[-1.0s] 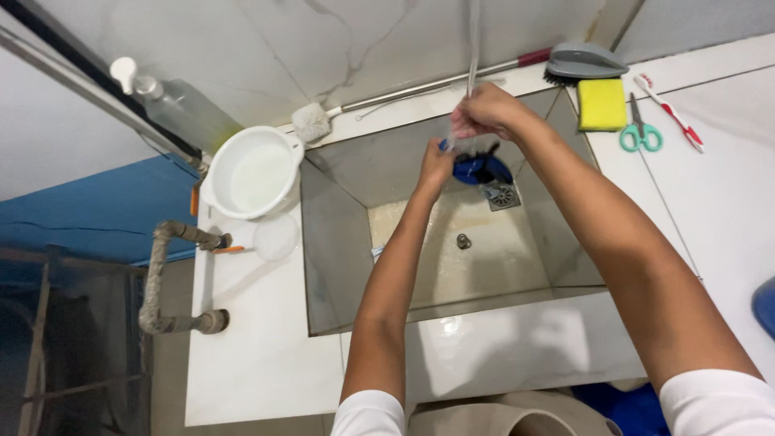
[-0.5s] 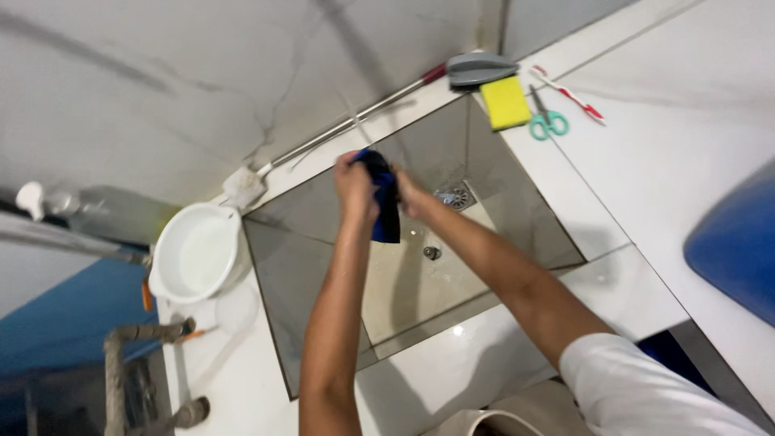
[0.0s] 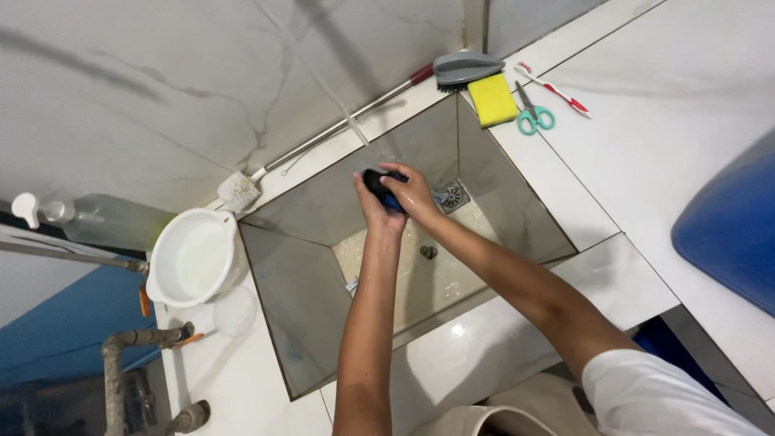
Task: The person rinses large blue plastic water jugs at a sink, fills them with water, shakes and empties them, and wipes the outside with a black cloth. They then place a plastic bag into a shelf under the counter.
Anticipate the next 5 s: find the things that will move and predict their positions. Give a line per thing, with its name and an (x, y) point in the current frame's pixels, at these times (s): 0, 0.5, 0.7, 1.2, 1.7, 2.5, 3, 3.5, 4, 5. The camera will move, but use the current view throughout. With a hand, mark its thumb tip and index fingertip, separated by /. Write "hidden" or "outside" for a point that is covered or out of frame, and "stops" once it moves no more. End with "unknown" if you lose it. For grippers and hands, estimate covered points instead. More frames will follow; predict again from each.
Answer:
black and blue cloth: (385, 189) (415, 201) (461, 188) (589, 152) (589, 152) (589, 152) (589, 152) hidden hidden hidden
left hand: (360, 175)/(386, 169) (399, 189)/(423, 186) (429, 186)/(445, 192) (428, 221)/(421, 201) (502, 208)/(503, 185) outside outside outside outside outside
right hand: (377, 172)/(374, 160) (397, 189)/(411, 198) (416, 182)/(426, 194) (475, 171)/(489, 132) (568, 279)/(567, 264) outside unknown

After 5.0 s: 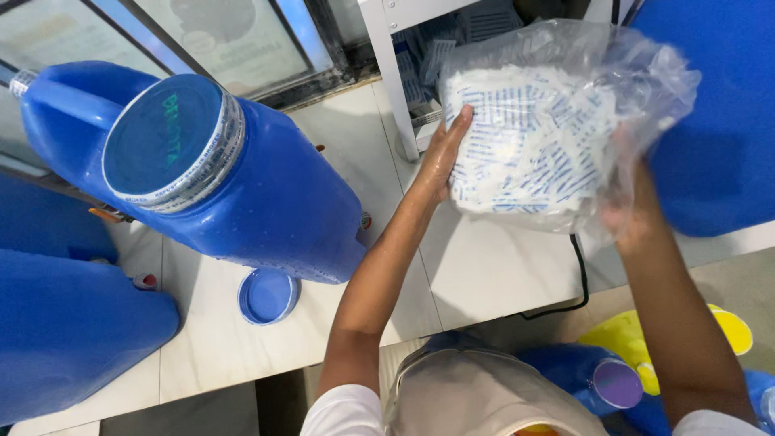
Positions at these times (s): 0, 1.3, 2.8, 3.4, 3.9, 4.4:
clear plastic bag with black print: (569, 115) (442, 119) (425, 187) (435, 186) (459, 181) hidden
bag of white and blue printed seals: (530, 139) (572, 194) (504, 46) (472, 71) (471, 33) (471, 33)
left hand: (467, 110)/(462, 106) (335, 89)/(348, 88) (411, 210)/(428, 205) (420, 216)/(433, 208) (474, 166)/(479, 150) (524, 174)/(545, 164)
right hand: (628, 138)/(599, 118) (627, 207)/(616, 192) (548, 4)/outside outside (493, 226)/(481, 174) unknown

